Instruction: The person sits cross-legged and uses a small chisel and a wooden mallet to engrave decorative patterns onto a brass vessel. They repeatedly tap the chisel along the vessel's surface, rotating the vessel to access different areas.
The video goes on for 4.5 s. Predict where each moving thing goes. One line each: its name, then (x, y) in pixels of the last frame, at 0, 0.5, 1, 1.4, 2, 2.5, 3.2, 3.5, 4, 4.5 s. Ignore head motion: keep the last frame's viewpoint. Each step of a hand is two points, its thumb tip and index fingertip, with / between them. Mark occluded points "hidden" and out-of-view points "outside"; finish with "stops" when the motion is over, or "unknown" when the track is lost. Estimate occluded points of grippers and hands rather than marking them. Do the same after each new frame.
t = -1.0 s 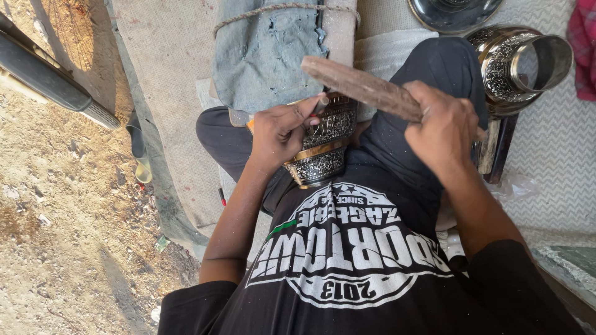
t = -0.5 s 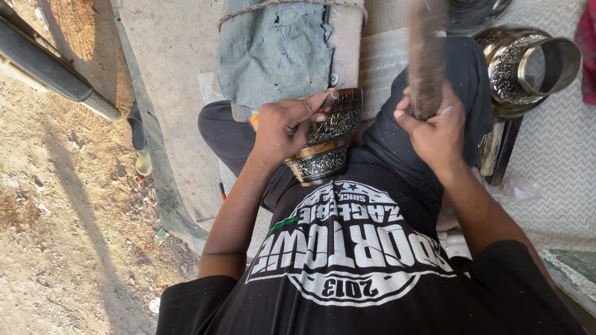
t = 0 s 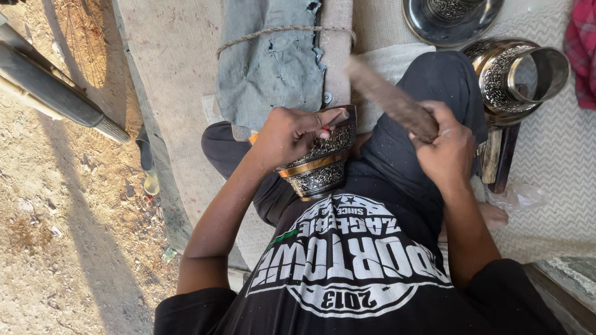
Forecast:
wooden mallet stick: (399, 104) (422, 112) (380, 136) (382, 139) (383, 139) (463, 109) (402, 131) (391, 101) (343, 95) (345, 102)
small metal chisel: (333, 121) (336, 123) (332, 123) (332, 123) (332, 123) (341, 122) (299, 119) (294, 133) (295, 137) (299, 134)
left hand: (311, 133)/(335, 120) (307, 137)/(326, 130) (308, 135)/(326, 132) (307, 132)/(329, 126) (309, 133)/(327, 131) (314, 134)/(330, 130) (307, 133)/(304, 108) (300, 141)/(291, 120) (296, 146)/(291, 126) (301, 143)/(292, 123)
right hand: (411, 132)/(416, 110) (398, 146)/(411, 140) (400, 155)/(409, 134) (399, 159)/(408, 139) (398, 160)/(405, 142) (401, 148)/(419, 127) (391, 160)/(401, 154) (400, 134)/(408, 118) (385, 97)/(365, 85) (381, 102)/(358, 79)

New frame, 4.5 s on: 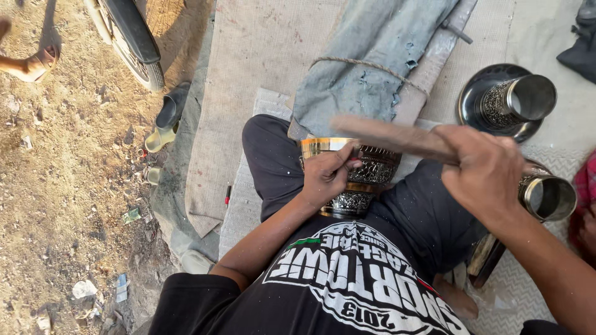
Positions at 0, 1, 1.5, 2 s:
right hand: (446, 156)/(437, 129) (442, 162)/(434, 138) (438, 162)/(435, 142) (445, 168)/(440, 156)

